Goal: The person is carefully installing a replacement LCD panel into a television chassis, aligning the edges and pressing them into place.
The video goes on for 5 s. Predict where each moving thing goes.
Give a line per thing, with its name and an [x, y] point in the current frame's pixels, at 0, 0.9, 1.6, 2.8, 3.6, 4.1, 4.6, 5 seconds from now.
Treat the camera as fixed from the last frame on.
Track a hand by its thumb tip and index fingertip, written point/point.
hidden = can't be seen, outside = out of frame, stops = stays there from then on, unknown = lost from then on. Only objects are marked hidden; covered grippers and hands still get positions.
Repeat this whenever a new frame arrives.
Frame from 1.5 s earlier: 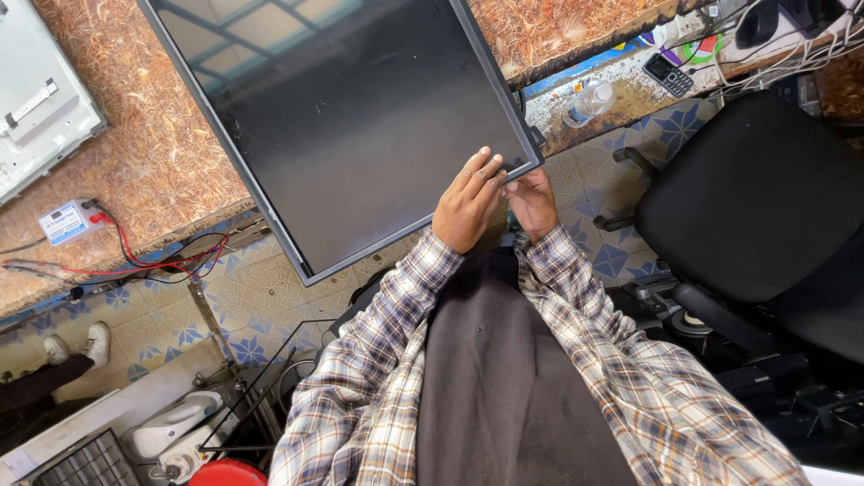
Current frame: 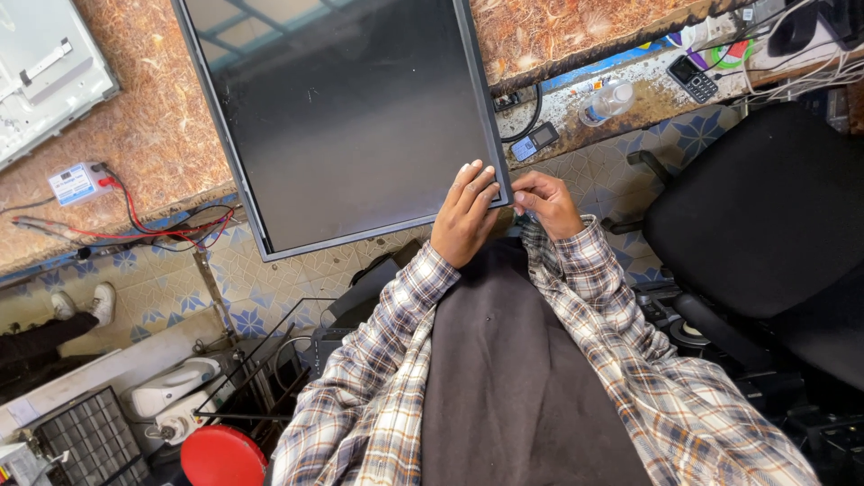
thin black TV bezel frame: [344, 94] [343, 95] [334, 89] [293, 64] [133, 363] outside [157, 478] [188, 390]
large black LCD panel: [344, 88] [340, 85] [331, 83] [332, 31] stops
left hand: [501, 203]/[500, 183] [493, 211]/[492, 189] [273, 224]/[243, 221] [151, 215]/[111, 208] outside outside outside [159, 443]/[142, 454]
right hand: [514, 193]/[509, 184] [505, 187]/[497, 181] [448, 120]/[469, 130] [374, 204]/[397, 219] [288, 375]/[310, 352] [301, 435]/[297, 422] [364, 333]/[351, 329] [355, 304]/[344, 301]

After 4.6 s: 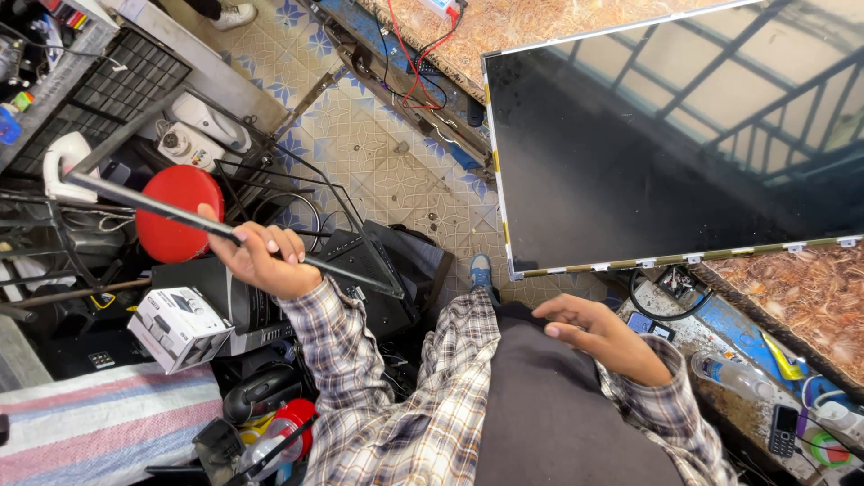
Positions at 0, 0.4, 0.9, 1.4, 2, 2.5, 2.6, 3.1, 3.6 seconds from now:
thin black TV bezel frame: [236, 196] [292, 165] [336, 242] [354, 259] [348, 244] [348, 244] [348, 244] hidden hidden
large black LCD panel: [695, 142] [695, 142] [695, 142] [695, 142] [695, 142] [695, 142] [695, 142] [695, 142] [723, 149]
left hand: [231, 234]/[200, 215] [267, 179]/[247, 169] [331, 214]/[319, 216] [352, 249]/[336, 250] [354, 252]/[336, 252] [360, 252]/[344, 256] [365, 254]/[349, 260] [448, 190]/[458, 186] [493, 208]/[486, 181]
right hand: [546, 328]/[529, 311] [547, 300]/[533, 286] [529, 291]/[518, 287] [522, 284]/[514, 280] [521, 242]/[512, 231] [564, 247]/[556, 232] [615, 251]/[604, 236] outside outside

